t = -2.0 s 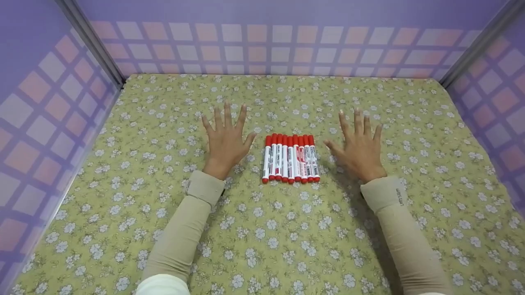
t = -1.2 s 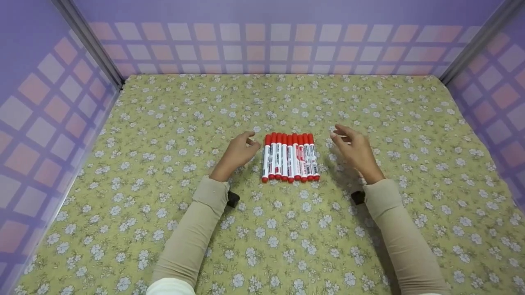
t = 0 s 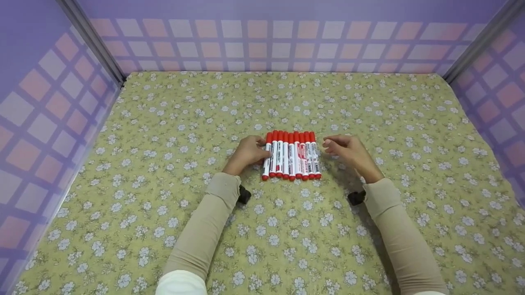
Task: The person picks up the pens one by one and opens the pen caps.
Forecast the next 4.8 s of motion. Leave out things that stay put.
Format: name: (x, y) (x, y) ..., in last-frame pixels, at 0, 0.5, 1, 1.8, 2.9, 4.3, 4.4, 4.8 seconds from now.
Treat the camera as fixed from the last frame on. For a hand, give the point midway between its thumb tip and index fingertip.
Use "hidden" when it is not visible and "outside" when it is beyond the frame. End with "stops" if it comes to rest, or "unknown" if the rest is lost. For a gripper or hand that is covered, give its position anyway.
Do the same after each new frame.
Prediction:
white marker with red end: (267, 159) (267, 159) (265, 160) (260, 155) (269, 145) (281, 146) (282, 146) (287, 148)
red marker cap: (269, 138) (269, 137) (269, 137) (279, 136) (293, 140) (304, 145) stops
left hand: (267, 146) (266, 147) (265, 148) (267, 143) (277, 141) (291, 144) stops
right hand: (321, 138) (321, 138) (322, 136) (317, 138) (305, 137) (291, 145) (291, 145) (295, 148)

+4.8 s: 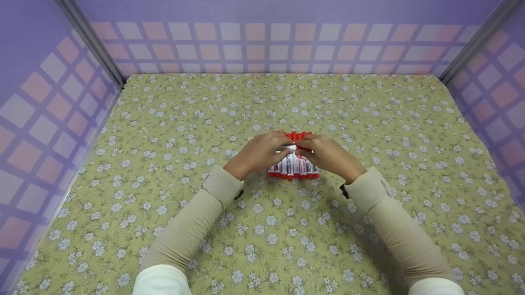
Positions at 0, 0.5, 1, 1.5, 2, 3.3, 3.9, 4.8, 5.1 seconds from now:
white marker with red end: (285, 147) (287, 148) (287, 148) (289, 147) (285, 146) (247, 137) (221, 133) (189, 144) (185, 145)
left hand: (290, 147) (291, 148) (291, 146) (292, 146) (287, 146) (251, 134) (224, 128) (193, 131) (187, 133)

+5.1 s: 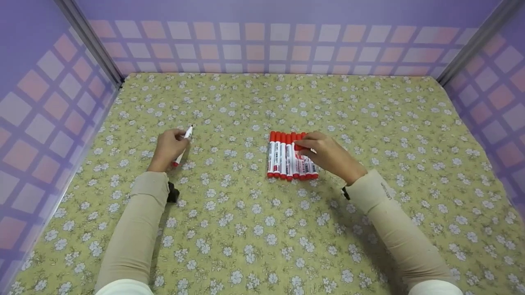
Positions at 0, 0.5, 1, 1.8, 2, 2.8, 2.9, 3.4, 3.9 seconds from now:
red marker cap: (300, 147) (300, 148) (301, 149) (303, 147) (306, 144) (335, 128) (338, 128) (355, 127) (374, 129)
left hand: (186, 133) (183, 137) (184, 137) (182, 136) (182, 134) (201, 131) (206, 132) (228, 142) (243, 150)
right hand: (294, 148) (294, 150) (295, 150) (296, 146) (300, 143) (327, 127) (330, 126) (348, 125) (366, 127)

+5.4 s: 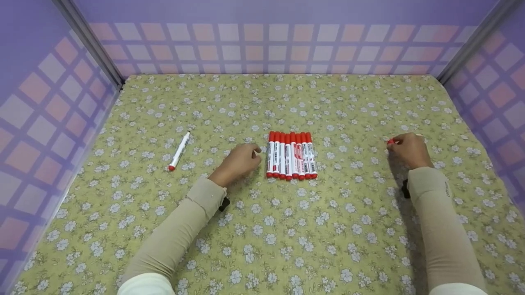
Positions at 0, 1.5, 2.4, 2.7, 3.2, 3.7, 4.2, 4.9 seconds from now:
white marker with red end: (271, 158) (271, 158) (266, 158) (262, 157) (259, 153) (254, 144) (256, 141) (267, 144)
red marker cap: (272, 136) (272, 136) (271, 136) (270, 136) (270, 135) (271, 134) (274, 136) (289, 142)
left hand: (259, 152) (268, 148) (269, 148) (265, 148) (262, 145) (259, 139) (260, 138) (274, 142)
right hand: (384, 140) (388, 135) (389, 133) (386, 132) (380, 131) (371, 131) (349, 130) (312, 132)

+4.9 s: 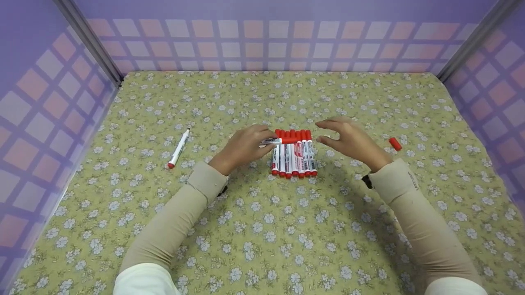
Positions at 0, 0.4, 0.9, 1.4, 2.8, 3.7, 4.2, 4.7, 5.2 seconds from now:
white marker with red end: (267, 142) (276, 143) (278, 145) (285, 147) (282, 148) (276, 147) (261, 143) (245, 138) (224, 130)
red marker cap: (290, 140) (297, 143) (299, 144) (298, 147) (295, 146) (299, 143) stops
left hand: (274, 140) (281, 142) (283, 143) (284, 144) (285, 146) (277, 145) (265, 142) (248, 136) (228, 127)
right hand: (313, 130) (295, 139) (289, 145) (289, 147) (289, 145) (291, 144) stops

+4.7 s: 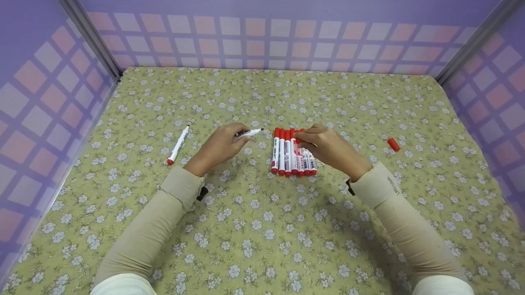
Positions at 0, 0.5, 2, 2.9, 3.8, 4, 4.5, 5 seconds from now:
white marker with red end: (245, 135) (225, 127) (176, 135) stops
red marker cap: (300, 140) (301, 141) (303, 143) (302, 144) (313, 136) (319, 134) (336, 126) (356, 122)
left hand: (249, 134) (228, 124) (175, 130) (172, 135) (173, 126) (178, 125) (198, 125) (226, 131)
right hand: (293, 140) (294, 140) (297, 142) (296, 145) (306, 136) (311, 133) (327, 125) (347, 120)

